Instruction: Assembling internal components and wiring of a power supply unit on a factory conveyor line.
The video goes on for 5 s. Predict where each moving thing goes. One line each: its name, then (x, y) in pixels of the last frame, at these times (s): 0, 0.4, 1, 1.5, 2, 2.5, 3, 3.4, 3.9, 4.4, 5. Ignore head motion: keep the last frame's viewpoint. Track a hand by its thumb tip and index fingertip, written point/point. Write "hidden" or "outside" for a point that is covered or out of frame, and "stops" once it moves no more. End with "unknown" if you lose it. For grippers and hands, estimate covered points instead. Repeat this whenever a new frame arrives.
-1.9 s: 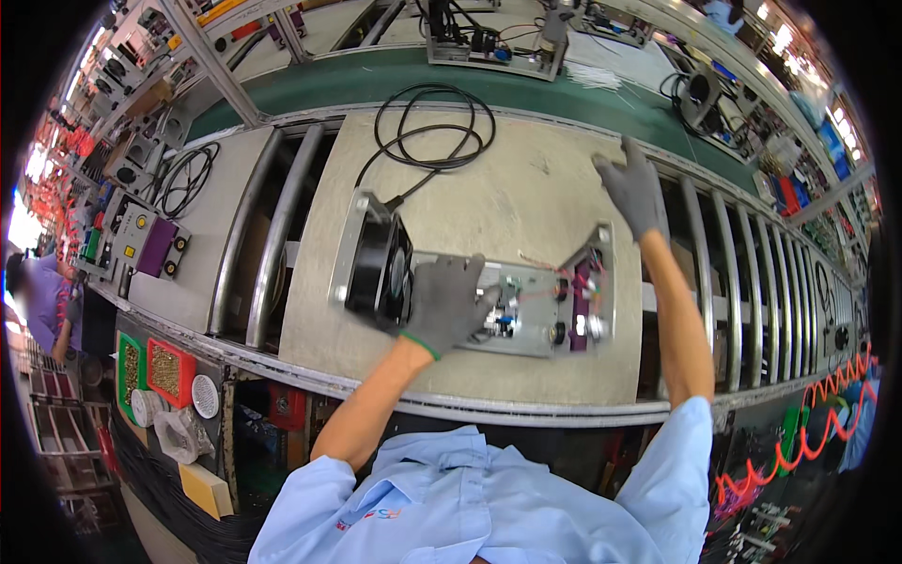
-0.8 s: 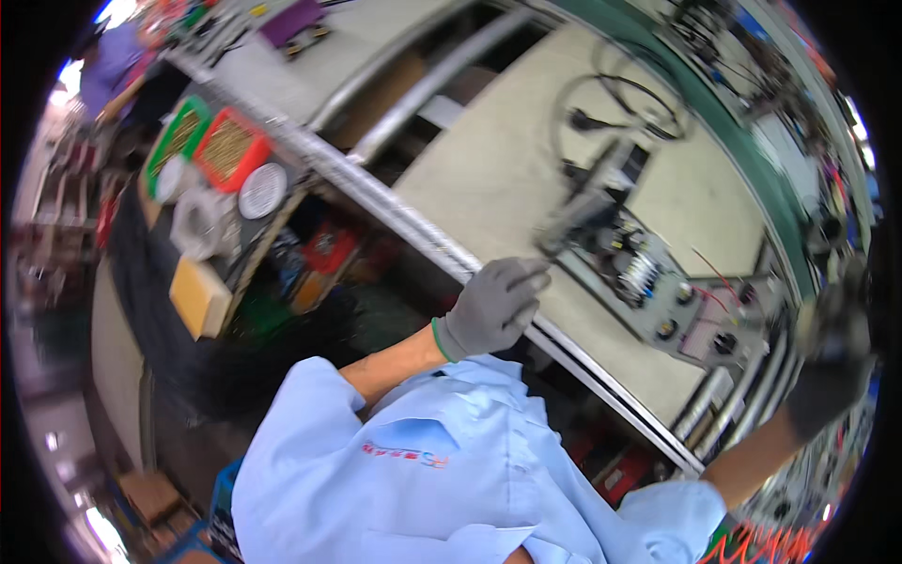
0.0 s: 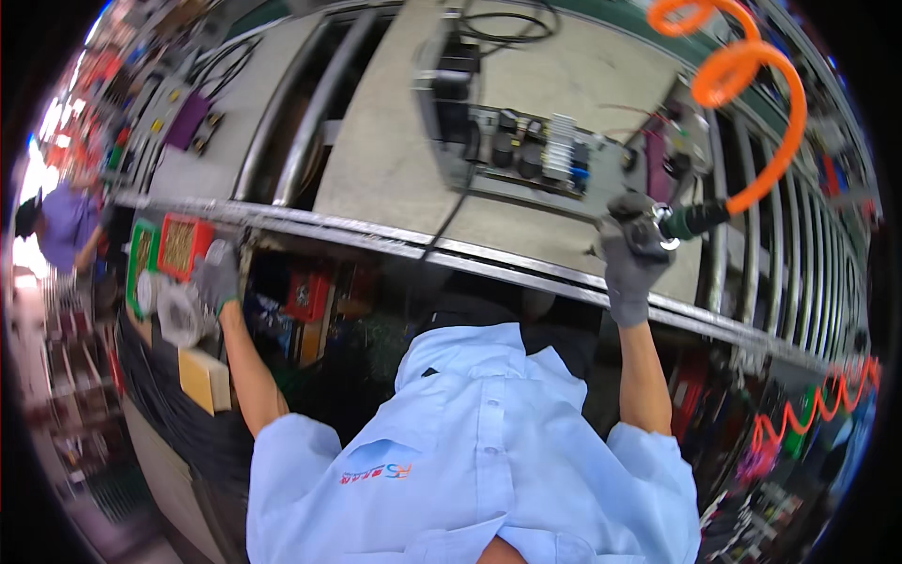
pneumatic screwdriver with orange coiled hose: (654, 230) (665, 225) (694, 283) (690, 277) (671, 241) (646, 208) (669, 159) (661, 141) (659, 146) (662, 216) (675, 138)
small round white dish of screws: (220, 257) (358, 239) (558, 253) stops
left hand: (223, 246)/(202, 257) (381, 252)/(350, 214) (556, 282)/(563, 226) (561, 283)/(564, 237) (564, 287)/(570, 241) (567, 291)/(572, 243) (568, 290)/(568, 243) (568, 290)/(570, 243) (565, 285)/(571, 238) (569, 285)/(561, 226) (573, 286)/(562, 229)
right hand: (609, 226)/(625, 203) (623, 203)/(640, 189) (643, 251)/(663, 234) (643, 245)/(666, 233) (609, 215)/(627, 200) (597, 202)/(610, 179) (624, 145)/(640, 135) (621, 137)/(630, 124) (621, 138)/(634, 128) (608, 201)/(620, 180) (621, 131)/(635, 125)

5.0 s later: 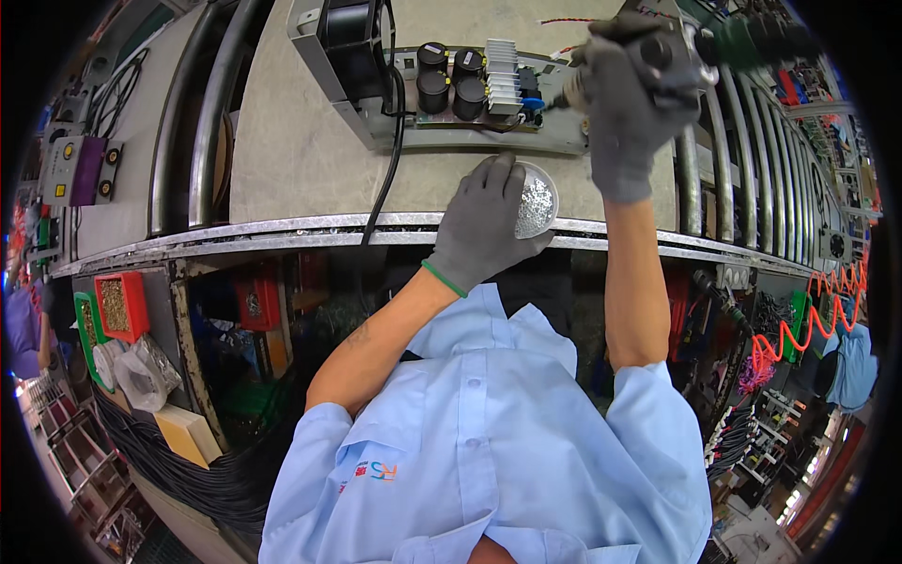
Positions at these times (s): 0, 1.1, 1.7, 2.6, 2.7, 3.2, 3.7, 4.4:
pneumatic screwdriver with orange coiled hose: (669, 56) (599, 16) (692, 150) (637, 144) (637, 141) (641, 125) (480, 2) (546, 10)
right hand: (583, 50)/(601, 42) outside (606, 126)/(628, 94) (558, 128)/(573, 110) (560, 127)/(575, 109) (555, 108)/(571, 81) (412, 35)/(418, 23) (460, 32)/(470, 3)

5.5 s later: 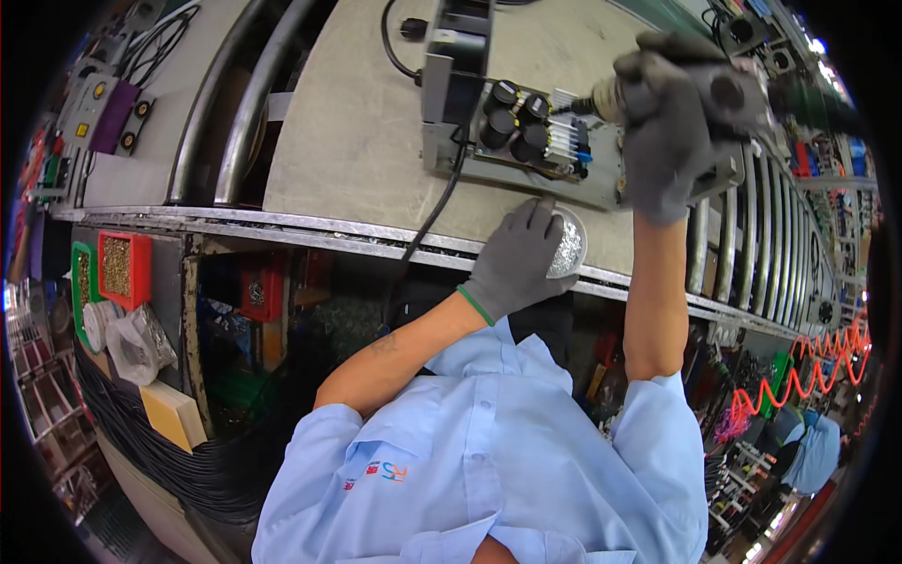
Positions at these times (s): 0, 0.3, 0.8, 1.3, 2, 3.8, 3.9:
pneumatic screwdriver with orange coiled hose: (726, 96) (550, 9) (513, 47) (515, 38) outside hidden hidden
small round white dish of screws: (564, 243) (563, 243) (565, 241) (567, 244) (566, 246) (163, 279) (163, 279)
left hand: (564, 276)/(558, 220) (567, 276)/(561, 222) (568, 276)/(559, 222) (565, 275)/(559, 219) (560, 286)/(554, 229) (234, 240)/(205, 231) (273, 244)/(253, 225)
right hand: (648, 55)/(639, 41) outside outside outside outside (611, 212)/(632, 193) (612, 211)/(633, 193)

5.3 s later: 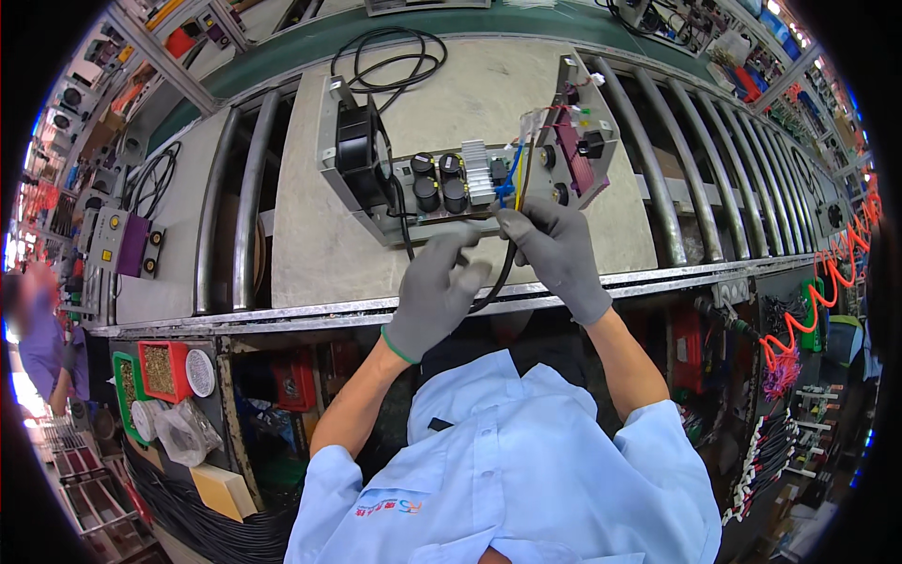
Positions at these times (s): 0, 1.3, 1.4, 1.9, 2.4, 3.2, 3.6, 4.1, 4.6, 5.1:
black power cord with plug and coloured wire ends: (500, 279) (484, 325) (484, 326) (474, 322) (488, 296) (494, 292) stops
left hand: (486, 266)/(474, 234) (521, 209)/(532, 223) (524, 213)/(532, 229) (538, 216)/(531, 233) (545, 157)/(534, 161) (564, 155)/(553, 152) (571, 152)/(562, 151) (537, 159)/(537, 145) (530, 186)/(534, 170) (558, 208)/(557, 196)
right hand: (505, 212)/(502, 225) (558, 222)/(551, 201) (554, 221)/(546, 197) (560, 219)/(553, 213) (602, 179)/(622, 156) (596, 177)/(598, 168) (596, 179)/(598, 168) (592, 191)/(614, 157) (578, 198)/(575, 172) (580, 220)/(585, 188)

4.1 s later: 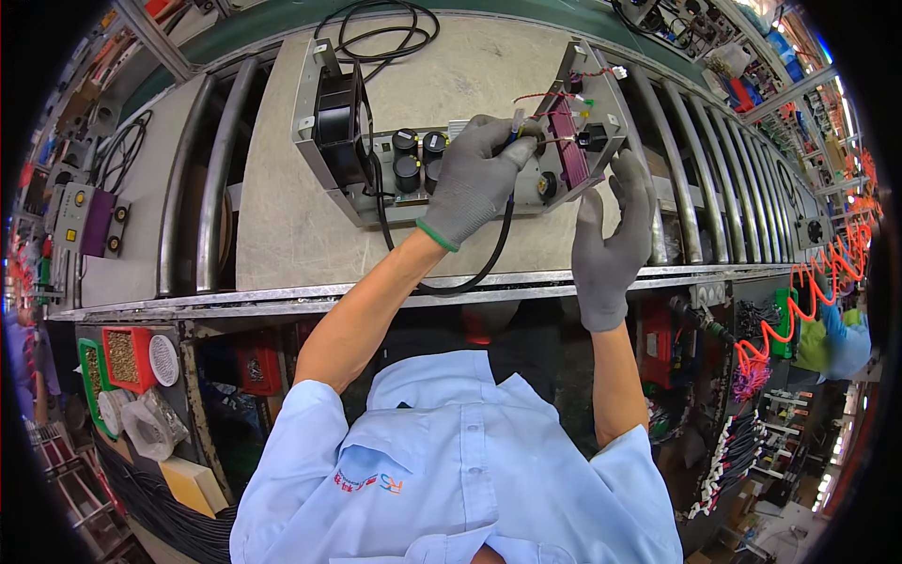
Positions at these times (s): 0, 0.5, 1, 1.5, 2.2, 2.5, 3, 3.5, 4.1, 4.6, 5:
black power cord with plug and coloured wire ends: (476, 279) (483, 285) (486, 283) (398, 244) (475, 280) (479, 278) (478, 281) (475, 281) (469, 261) (485, 202) (461, 201)
left hand: (531, 145)/(531, 130) (523, 173)/(528, 157) (548, 199)/(549, 186) (541, 203)/(544, 192) (552, 158)/(553, 147) (552, 158)/(553, 147) (551, 156)/(551, 149) (559, 147)/(559, 148) (466, 272)/(461, 262) (453, 228)/(470, 207) (448, 217)/(447, 199)
right hand: (588, 185)/(615, 152) (573, 191)/(571, 164) (572, 214)/(580, 181) (563, 219)/(571, 187) (578, 178)/(606, 149) (574, 181)/(585, 157) (576, 182)/(587, 153) (576, 177)/(582, 169) (539, 221)/(557, 191) (577, 276)/(599, 252) (684, 397)/(695, 392)

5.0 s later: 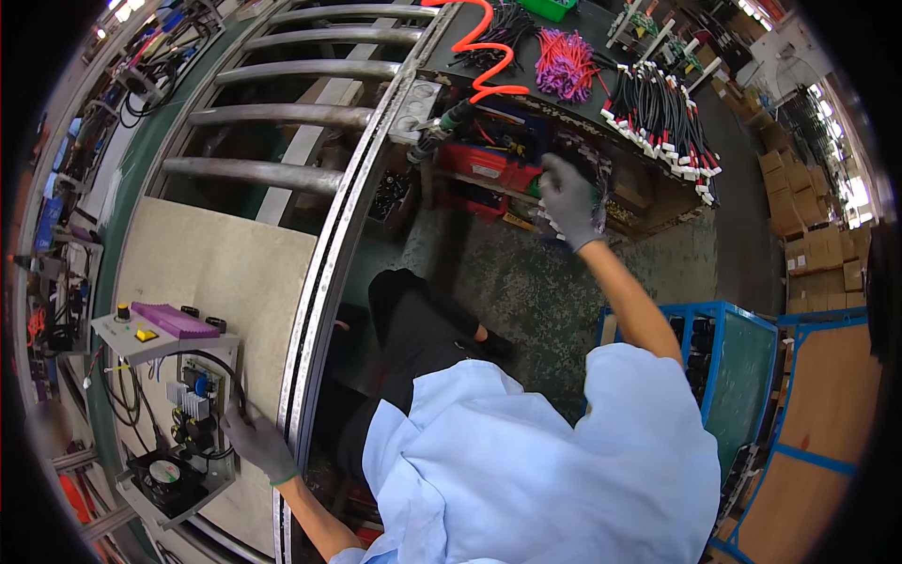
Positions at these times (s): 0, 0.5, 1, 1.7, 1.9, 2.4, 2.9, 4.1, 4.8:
black power cord with plug and coloured wire ends: (237, 388) (249, 394) (243, 374) (270, 371) (273, 370) (291, 371) (291, 375) (286, 365) (279, 372)
black sleeved wire harness with white connectors: hidden (648, 111) (512, 96) (54, 299) (100, 331) (123, 321) (132, 328) (141, 328) (129, 357)
left hand: (246, 405)/(233, 399) (252, 422)/(239, 415) (274, 414)/(250, 392) (283, 391)/(262, 382) (287, 392)/(267, 382) (304, 397)/(286, 386) (301, 403)/(286, 390) (302, 404)/(288, 384) (293, 397)/(276, 384)
right hand: (543, 174)/(544, 155) (627, 123)/(637, 123) (645, 34)/(652, 32) (121, 376)/(118, 367) (161, 390)/(158, 382) (176, 390)/(179, 386) (185, 410)/(185, 396) (197, 396)/(200, 393) (178, 391)/(173, 384)

